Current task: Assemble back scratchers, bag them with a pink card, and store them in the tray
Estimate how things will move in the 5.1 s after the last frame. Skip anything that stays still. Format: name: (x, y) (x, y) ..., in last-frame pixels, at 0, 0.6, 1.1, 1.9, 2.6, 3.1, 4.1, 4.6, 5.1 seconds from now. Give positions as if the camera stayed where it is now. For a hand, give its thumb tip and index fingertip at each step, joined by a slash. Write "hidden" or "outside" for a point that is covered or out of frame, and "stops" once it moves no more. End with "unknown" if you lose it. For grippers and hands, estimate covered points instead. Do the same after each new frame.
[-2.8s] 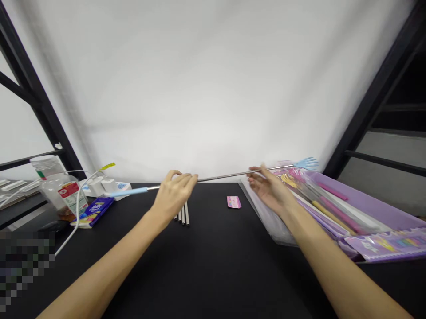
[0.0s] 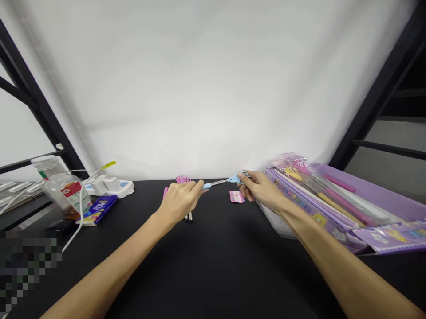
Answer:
blue telescopic back scratcher: (213, 184) (216, 193) (218, 195) (227, 203) (216, 198) (216, 197) (216, 201) (214, 193) (216, 188)
clear plastic bag: hidden (270, 207) (269, 207) (243, 188) (245, 176) (244, 176) (247, 177) (248, 177) (233, 181)
left hand: (204, 189)/(200, 188) (210, 197)/(207, 194) (212, 199)/(210, 196) (219, 207)/(224, 202) (210, 203)/(214, 196) (210, 203)/(215, 195) (211, 205)/(216, 198) (208, 201)/(212, 192) (213, 198)/(211, 185)
right hand: (235, 172)/(239, 184) (264, 198)/(276, 200) (263, 206)/(273, 203) (248, 170)/(247, 164) (257, 162)/(261, 157) (256, 163)/(256, 157) (246, 168)/(246, 155) (243, 171)/(244, 159) (224, 182)/(228, 161)

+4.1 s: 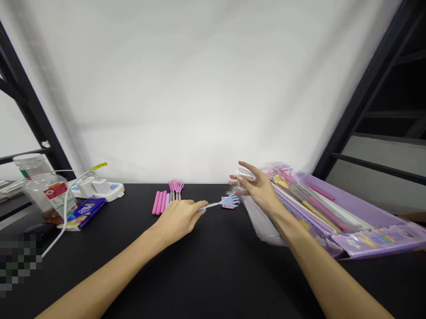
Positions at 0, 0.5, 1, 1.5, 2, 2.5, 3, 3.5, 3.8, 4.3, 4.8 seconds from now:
blue telescopic back scratcher: (208, 206) (207, 199) (209, 194) (212, 192) (221, 185) (227, 183) (227, 178) (215, 181) (213, 197) (205, 242) (209, 253)
clear plastic bag: (238, 183) (239, 184) (225, 187) (221, 186) (230, 177) (233, 174) (227, 183) (217, 177) (214, 193) (206, 245) (210, 255)
left hand: (203, 210)/(208, 204) (200, 206)/(205, 197) (205, 203)/(204, 190) (206, 202)/(198, 210) (207, 206)/(204, 212) (212, 213)/(208, 218) (210, 222)/(214, 211) (213, 217)/(197, 204) (202, 198)/(200, 184) (195, 190)/(188, 179) (208, 208)/(199, 204)
right hand: (238, 175)/(239, 163) (235, 177)/(236, 166) (217, 188)/(221, 168) (218, 186)/(219, 169) (221, 186)/(219, 172) (218, 189)/(215, 175) (219, 193)/(217, 175) (210, 205)/(205, 182) (211, 222)/(200, 199) (220, 287)/(201, 258) (225, 211)/(224, 195)

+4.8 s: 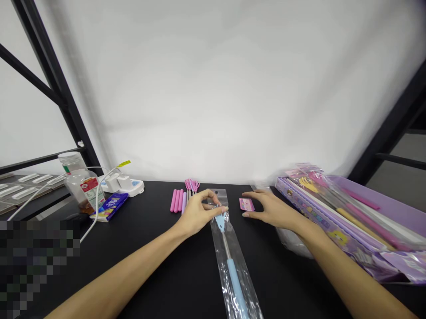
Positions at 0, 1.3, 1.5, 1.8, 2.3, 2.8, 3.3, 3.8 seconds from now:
blue telescopic back scratcher: (229, 255) (227, 279) stops
clear plastic bag: (230, 257) (227, 268) stops
small pink card: (247, 205) (233, 195) (234, 195) (233, 195) (235, 194) (236, 195) (230, 198) (230, 206)
left hand: (228, 208)/(217, 204) (236, 226)/(233, 190) (235, 225)/(230, 185) (237, 225)/(229, 185) (238, 224)/(230, 184) (237, 224)/(229, 184) (236, 222)/(228, 183) (236, 223)/(225, 181)
right hand: (244, 213)/(242, 196) (234, 195)/(235, 197) (235, 196)/(238, 196) (235, 195)/(240, 191) (235, 198)/(239, 194) (235, 200)/(233, 197) stops

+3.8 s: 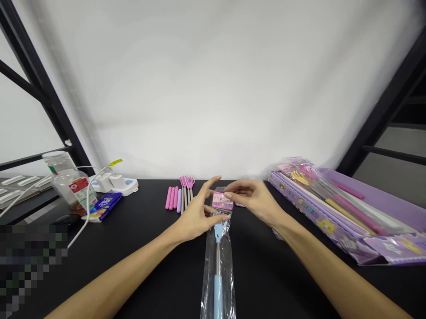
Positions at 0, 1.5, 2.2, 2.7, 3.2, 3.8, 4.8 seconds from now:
blue telescopic back scratcher: (218, 270) (334, 197) (343, 200) (327, 193) stops
clear plastic bag: (218, 261) (334, 193) (342, 197) (326, 192) stops
small pink card: (223, 201) (307, 154) (303, 160) hidden hidden hidden hidden
pink scratcher claw on metal rod: (192, 195) (192, 195) (192, 195) (192, 195) (195, 202) (249, 177) (248, 191)
pink handle grip: (168, 198) (168, 198) (168, 198) (168, 198) (166, 199) (183, 185) (205, 196)
left hand: (230, 217)/(219, 177) (317, 193)/(311, 177) (299, 196)/(300, 196) (199, 179)/(199, 182) (165, 198)/(169, 193) (183, 183)/(192, 177) (210, 200)/(215, 196)
right hand: (225, 194)/(225, 193) (327, 181)/(327, 177) (316, 180)/(319, 182) (218, 199)/(219, 197) (194, 203)/(195, 194) (228, 178)/(232, 178) (217, 195)/(221, 195)

